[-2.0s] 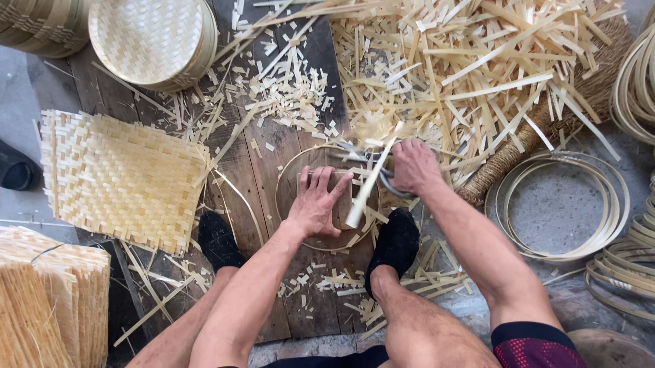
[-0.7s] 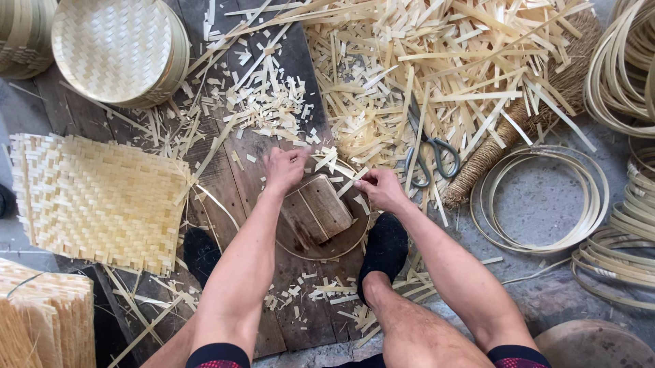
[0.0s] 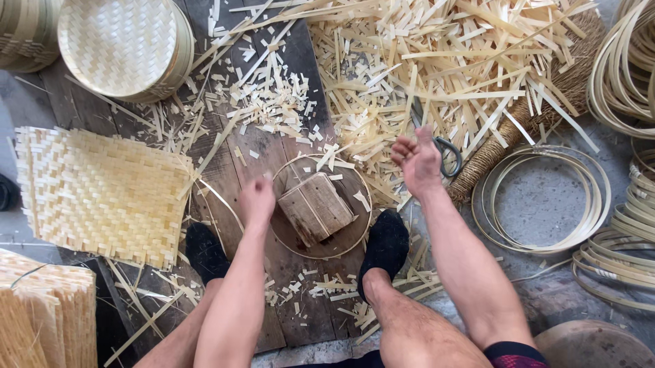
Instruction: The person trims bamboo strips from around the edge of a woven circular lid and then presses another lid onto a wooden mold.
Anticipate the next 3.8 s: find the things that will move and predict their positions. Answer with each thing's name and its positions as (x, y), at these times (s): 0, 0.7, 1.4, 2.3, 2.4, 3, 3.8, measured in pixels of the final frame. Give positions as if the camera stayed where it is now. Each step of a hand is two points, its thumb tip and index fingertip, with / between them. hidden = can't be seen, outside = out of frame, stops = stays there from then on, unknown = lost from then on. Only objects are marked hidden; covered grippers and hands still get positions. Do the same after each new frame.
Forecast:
round wooden mold with block handle: (317, 208) (320, 195) (301, 185) (342, 180) (362, 178) (304, 198) (304, 198)
round woven bamboo lid: (318, 206) (320, 196) (291, 186) (265, 175) (234, 181) (270, 186) (282, 129)
left hand: (270, 176)/(268, 185) (281, 225)/(284, 222) (272, 213)/(270, 198) (200, 181)/(221, 198) (153, 182)/(171, 216) (204, 159)/(211, 155) (265, 194)/(276, 182)
right hand: (409, 136)/(399, 144) (369, 211)/(366, 209) (312, 235)/(335, 146) (362, 202)/(359, 165) (396, 191)/(368, 176) (360, 194)/(353, 183) (362, 222)/(361, 216)

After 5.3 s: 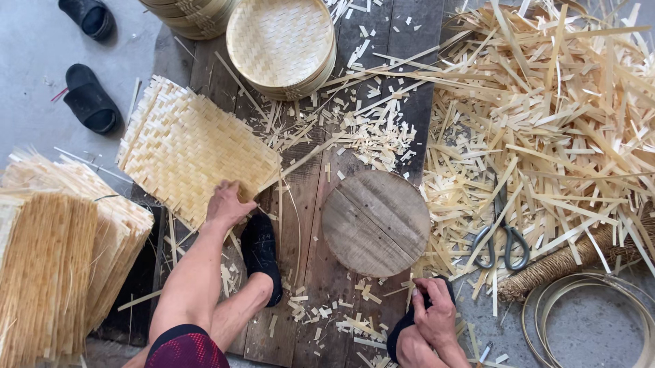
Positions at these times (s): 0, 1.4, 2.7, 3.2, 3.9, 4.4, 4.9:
woven bamboo mat piece: (201, 153) (383, 224) (398, 207) stops
thin bamboo hoop: hidden hidden (497, 234) outside (422, 241) (410, 240) (403, 204)
left hand: (250, 202)/(237, 187) (333, 216)/(315, 206) (402, 177)/(416, 174) (391, 225)/(399, 272) (320, 184)/(345, 182) (344, 174)/(348, 194) (343, 175)/(344, 179)
right hand: (417, 292)/(417, 281) (431, 250)/(436, 249) (490, 339)/(489, 331) (401, 282)/(392, 263) (528, 211)/(511, 199) (516, 209)/(507, 239) (467, 213)/(476, 207)

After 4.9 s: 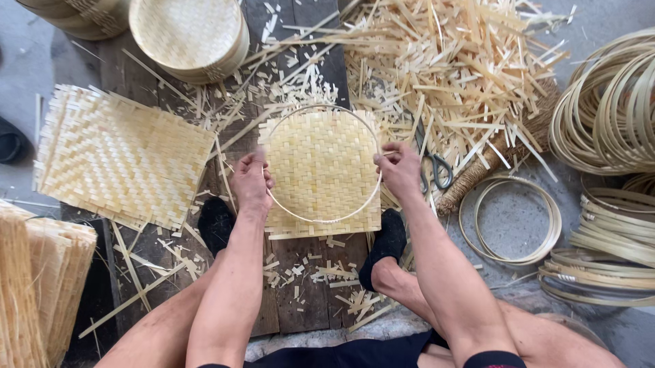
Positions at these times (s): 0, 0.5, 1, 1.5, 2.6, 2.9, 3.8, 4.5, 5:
large metal scissors: (430, 158) (430, 158) (430, 158) (430, 158) (430, 158) (430, 158) (430, 158) (423, 152) (420, 186)
thin bamboo hoop: (321, 164) (324, 173) (324, 173) (320, 169) (319, 173) (321, 176) (316, 185) hidden hidden
left hand: (257, 150)/(261, 155) (275, 174)/(271, 170) (276, 176)/(270, 170) (273, 170)/(270, 168) (320, 126)/(322, 126) (324, 124)/(316, 139) (295, 131)/(288, 156) (304, 217)/(310, 206) (338, 198)/(329, 142)
right hand: (377, 156)/(383, 150) (372, 167)/(377, 163) (371, 166)/(377, 161) (368, 160)/(373, 157) (326, 140)/(326, 126) (333, 128)/(332, 128) (353, 134)/(351, 151) (423, 171)/(434, 159) (414, 200)/(411, 195)

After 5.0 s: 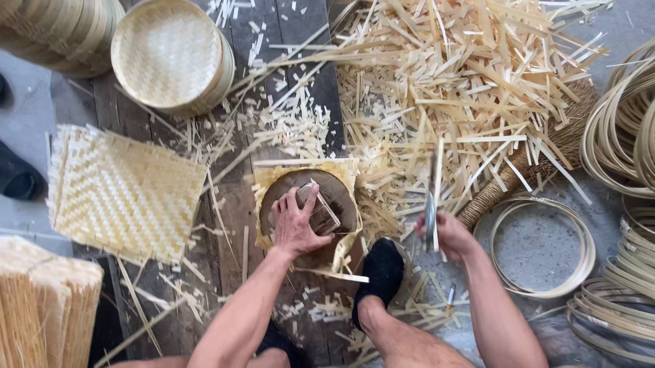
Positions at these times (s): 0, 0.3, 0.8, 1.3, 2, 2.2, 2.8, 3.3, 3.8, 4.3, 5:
large metal scissors: (430, 215) (421, 254) (377, 209) (384, 198) (393, 199) (374, 190) (377, 192) (370, 192) (370, 188) (369, 190) (378, 195)
round wooden mold with block handle: (308, 210) (303, 203) (305, 200) (316, 205) (316, 202) (321, 202) (318, 210) (319, 217) (318, 211) (318, 211) (310, 211)
woven bamboo mat piece: (307, 213) (303, 203) (303, 199) (315, 205) (314, 202) (317, 202) (314, 211) (315, 217) (314, 211) (314, 212) (308, 212)
left hand: (332, 237)/(316, 180) (329, 224)/(315, 168) (329, 223)/(296, 168) (331, 235)/(318, 173) (342, 220)/(294, 174) (342, 223)/(309, 174) (326, 245)/(330, 187) (307, 253)/(343, 206) (337, 232)/(298, 181) (325, 247)/(315, 181) (338, 224)/(295, 181)
right hand: (424, 228)/(423, 220) (409, 251)/(424, 252) (377, 216)/(397, 214) (385, 202)/(406, 191) (398, 204)/(409, 197) (388, 203)/(396, 201) (390, 200)/(402, 205) (387, 198)/(400, 196) (379, 200)/(394, 181) (379, 200)/(393, 189) (381, 204)/(403, 189)

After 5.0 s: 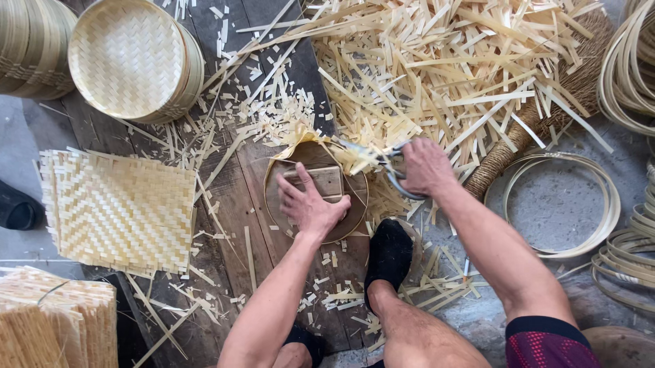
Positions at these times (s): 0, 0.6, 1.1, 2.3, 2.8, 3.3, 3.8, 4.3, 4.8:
large metal scissors: (387, 164) (376, 165) (391, 173) (438, 209) (456, 47) (415, 137) stops
pile of bamboo strip offcuts: (450, 66) (450, 66) (450, 66) (450, 66) (530, 18) (501, 34) stops
left hand: (348, 200)/(296, 162) (338, 227)/(329, 166) (337, 227)/(323, 166) (326, 172)/(305, 145) (318, 174)/(297, 148) (328, 150)/(323, 146) (280, 149)/(276, 153) (279, 179)/(273, 177) (304, 229)/(305, 226)
right hand: (392, 173)/(415, 153) (390, 168)/(401, 158) (398, 173)/(407, 166) (434, 230)/(437, 225) (456, 74)/(461, 74) (357, 184)/(361, 179) (358, 194)/(363, 192) (367, 192)/(367, 194) (366, 204)/(364, 207)

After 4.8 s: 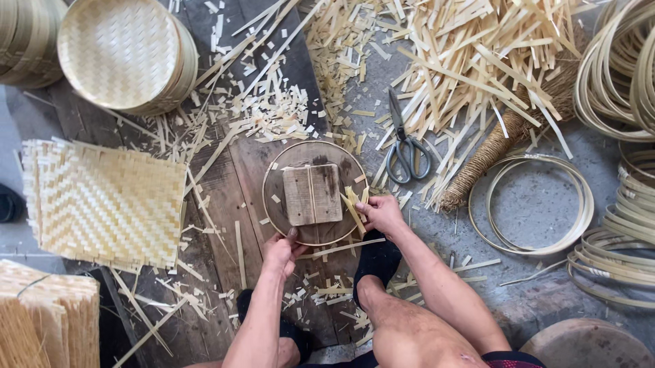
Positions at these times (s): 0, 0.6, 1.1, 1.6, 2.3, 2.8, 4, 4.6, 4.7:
round wooden mold with block handle: (314, 193) (311, 193) (316, 177) (360, 184) (312, 192) stops
woven bamboo mat piece: (314, 193) (311, 194) (300, 172) (229, 189) (305, 190) (303, 152) (118, 53) stops
woven bamboo mat piece: (105, 204) (105, 204) (105, 204) (105, 204) (105, 204) (105, 204) (105, 204) (62, 217) (2, 218)
left hand: (295, 229)/(296, 226) (302, 236)/(298, 235) (278, 205)/(276, 181) (158, 193)/(175, 220) (261, 145)/(265, 143) (323, 206)/(330, 188) (177, 125)/(136, 106) (91, 242)/(92, 238) (55, 255)/(46, 247)
right hand: (357, 204)/(355, 208) (341, 221)/(375, 159) (319, 190)/(340, 162) (403, 184)/(362, 175) (376, 211)/(374, 205) (371, 241)/(375, 236) (412, 238)/(413, 228) (397, 237)/(400, 230) (396, 230)/(399, 223)

